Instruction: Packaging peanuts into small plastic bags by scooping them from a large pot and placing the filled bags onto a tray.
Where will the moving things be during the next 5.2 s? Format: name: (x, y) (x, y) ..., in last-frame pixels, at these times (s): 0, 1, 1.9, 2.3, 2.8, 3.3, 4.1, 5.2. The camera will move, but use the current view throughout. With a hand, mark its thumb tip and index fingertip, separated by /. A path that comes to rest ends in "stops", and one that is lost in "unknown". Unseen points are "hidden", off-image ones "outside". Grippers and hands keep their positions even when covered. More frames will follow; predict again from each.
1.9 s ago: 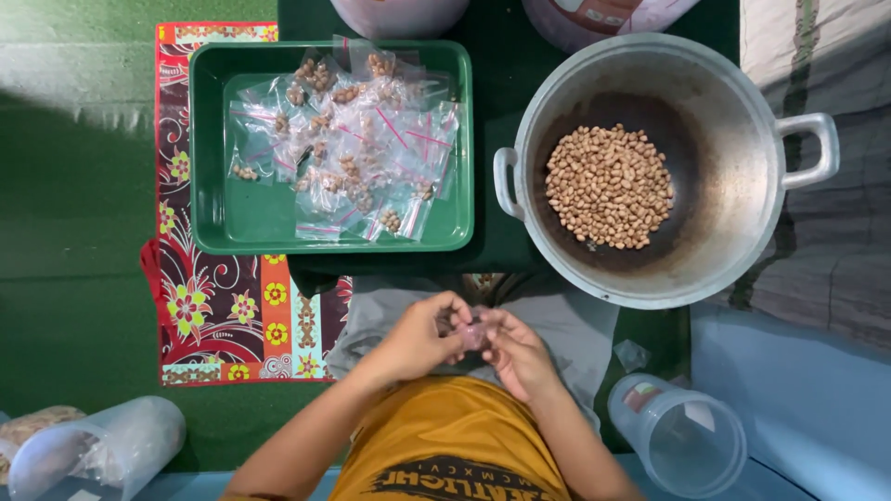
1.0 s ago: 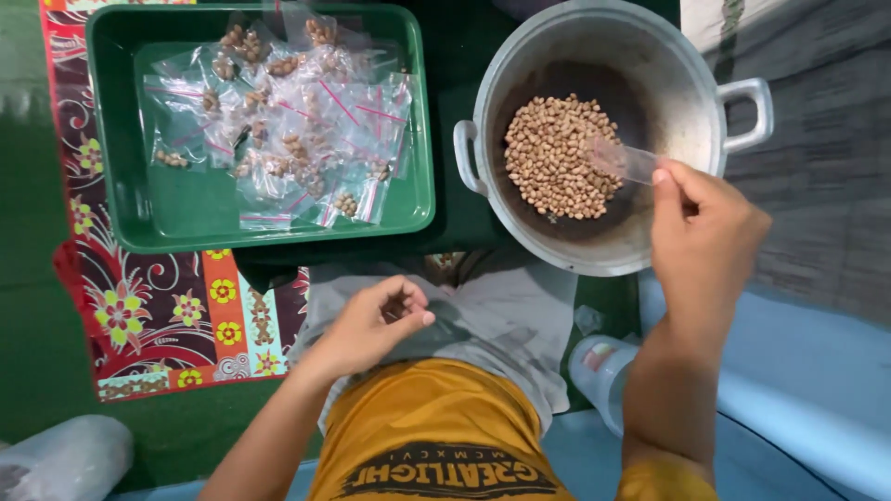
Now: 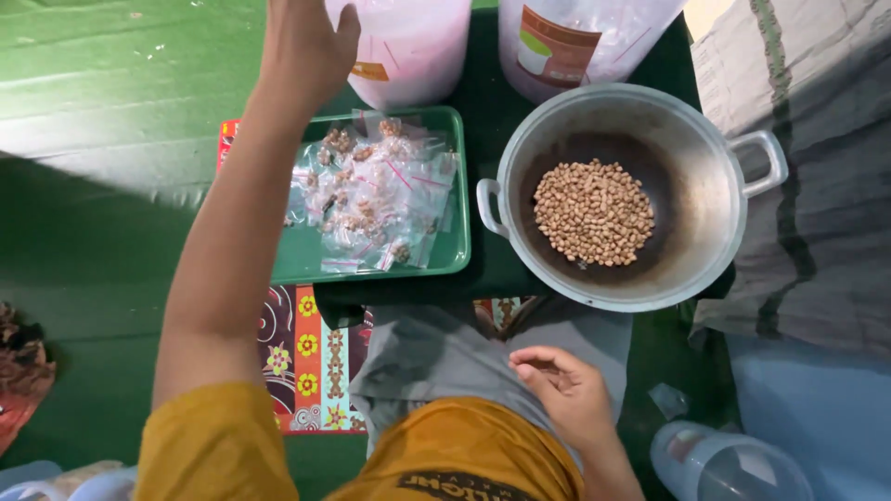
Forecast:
small clear zip bag: hidden hidden (452, 332) (467, 339) (472, 353) (469, 349) (465, 340) (551, 54)
right hand: (523, 373)/(516, 360) (487, 371)/(481, 361) (478, 335)/(475, 326) (477, 350)/(491, 331) (484, 357)/(478, 354) (480, 364)/(483, 360) (512, 344)/(509, 331) (571, 61)/(576, 49)

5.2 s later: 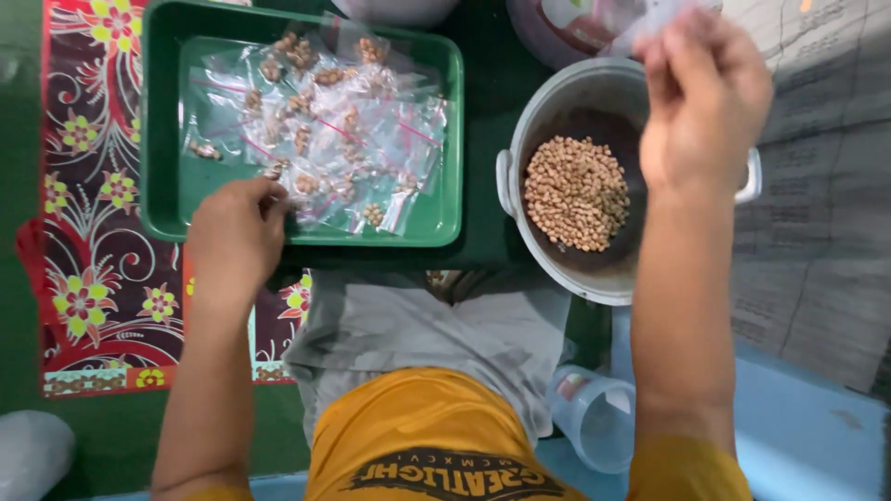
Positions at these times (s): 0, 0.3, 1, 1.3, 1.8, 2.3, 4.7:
small clear zip bag: hidden (275, 200) (471, 317) (475, 311) (491, 321) (490, 323) hidden
left hand: (279, 206)/(275, 196) (269, 217)/(268, 202) (455, 323)/(459, 312) (465, 321)/(464, 319) (484, 339)/(479, 344) (476, 338)/(473, 329) (281, 199)/(284, 178)

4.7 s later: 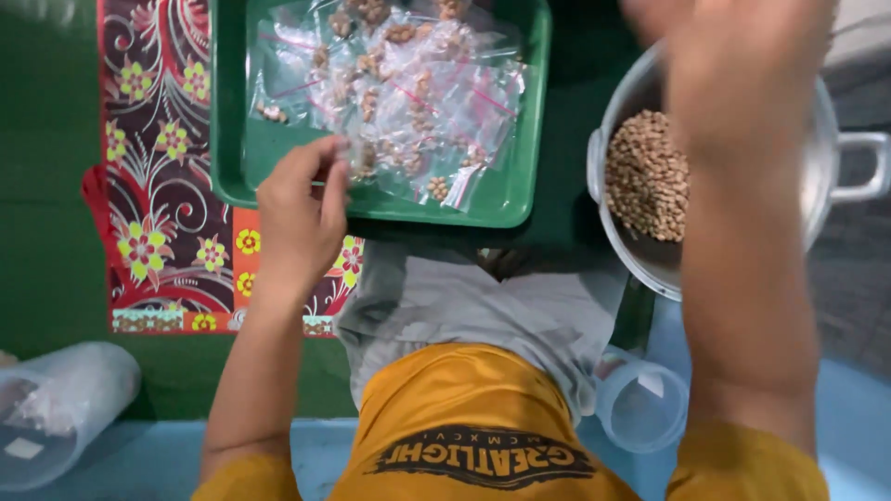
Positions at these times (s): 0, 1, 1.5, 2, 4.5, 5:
small clear zip bag: (348, 156) (523, 304) (528, 312) (527, 306) hidden hidden
left hand: (344, 164)/(348, 142) (516, 320)/(511, 311) (523, 322)/(515, 317) (517, 311)/(510, 312) (448, 301)/(451, 294) (272, 63)/outside
right hand: (621, 31)/(640, 40) (530, 296)/(535, 299) (528, 317)/(530, 316) (537, 314)/(544, 330) outside outside/(634, 427)

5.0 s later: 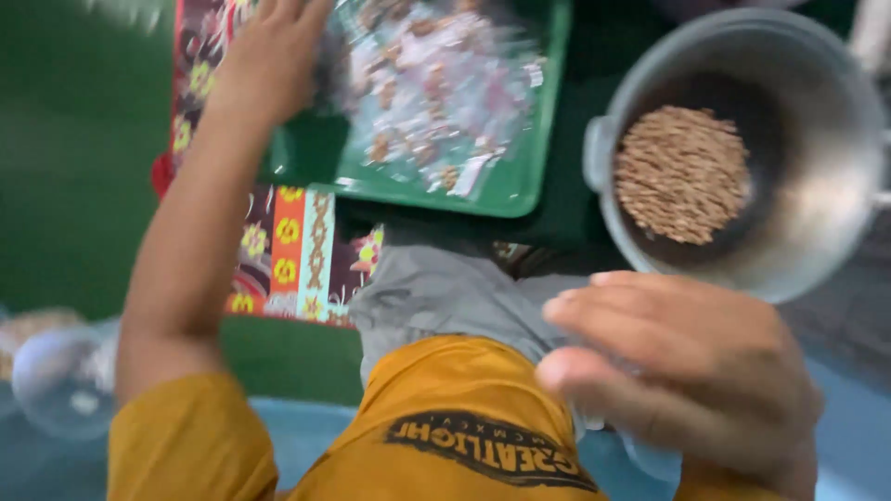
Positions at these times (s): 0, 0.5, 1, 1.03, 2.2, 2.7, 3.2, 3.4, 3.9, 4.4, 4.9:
small clear zip bag with peanuts: (322, 102) (322, 102) (349, 134) (370, 137) hidden hidden (519, 309) (537, 305) (548, 314) (751, 188) outside
left hand: (299, 59)/outside (280, 56)/(283, 52) (284, 142)/(290, 125) (303, 148)/(307, 132) (563, 346)/(559, 344) (530, 312)/(530, 333) (508, 314)/(514, 300) (517, 312)/(523, 305) (521, 312)/(519, 292) (495, 93)/(505, 79) (444, 67)/(438, 64)
right hand: (621, 446)/(555, 384) (701, 439)/(618, 432) (702, 433)/(622, 433) (698, 451)/(631, 449) (580, 341)/(572, 344) (538, 329)/(544, 329) (533, 325)/(543, 333) (538, 324)/(568, 280) (601, 333)/(593, 317) (812, 203)/(811, 186) outside

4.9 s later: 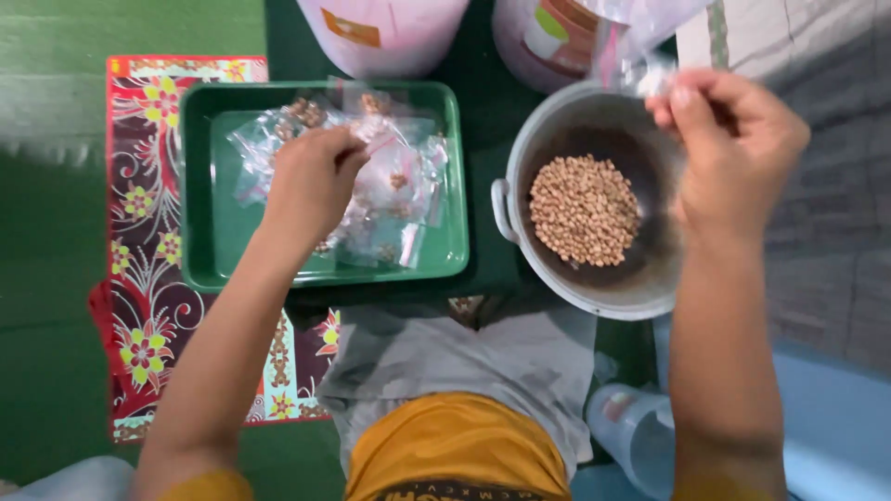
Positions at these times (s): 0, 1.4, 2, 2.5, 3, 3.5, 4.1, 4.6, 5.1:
small clear zip bag: (370, 142) (466, 318) (481, 350) (601, 272) (638, 190) hidden hidden hidden hidden
small clear zip bag: hidden hidden hidden hidden hidden (308, 227) (413, 316) (464, 354) (456, 334)
left hand: (362, 159)/(355, 157) (457, 332)/(455, 330) (473, 351)/(474, 340) (369, 236)/(364, 211) (316, 226)/(312, 224) (304, 232)/(297, 225) (398, 322)/(405, 313) (457, 361)/(453, 362) (450, 345)/(454, 342)
right hand: (679, 96)/(683, 83) (480, 340)/(486, 343) (503, 341)/(485, 323) (659, 303)/(652, 285) (679, 196)/(678, 179) outside (427, 338)/(422, 314) (473, 349)/(466, 354) (462, 348)/(473, 358)

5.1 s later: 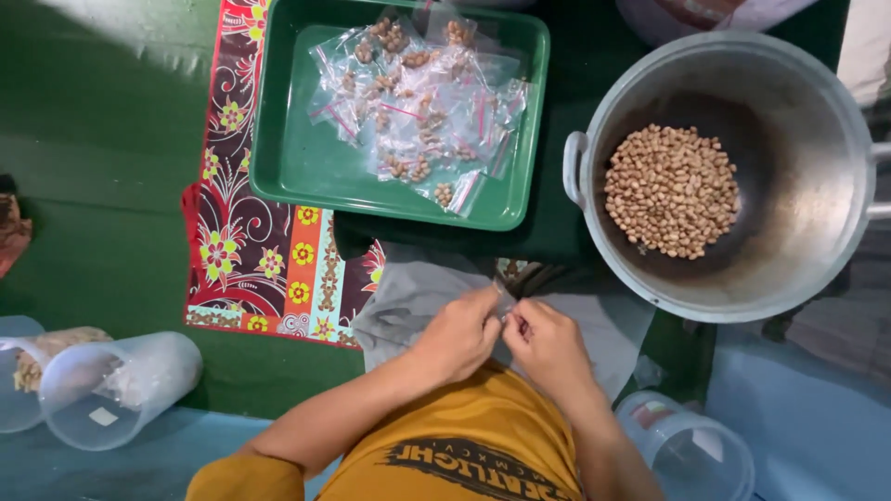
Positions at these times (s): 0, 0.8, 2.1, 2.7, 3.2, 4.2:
small clear zip bag: (504, 302) (519, 328) (726, 150) hidden hidden hidden
small clear zip bag: hidden hidden hidden (399, 139) (411, 199) (507, 305)
left hand: (496, 311)/(500, 310) (501, 323)/(507, 316) (419, 137)/(424, 134) (384, 148)/(393, 142) (390, 215)/(388, 208) (495, 307)/(493, 308)
right hand: (508, 318)/(517, 331) (542, 333)/(535, 322) (767, 155)/(778, 142) outside (453, 237)/(443, 207) (516, 324)/(517, 323)

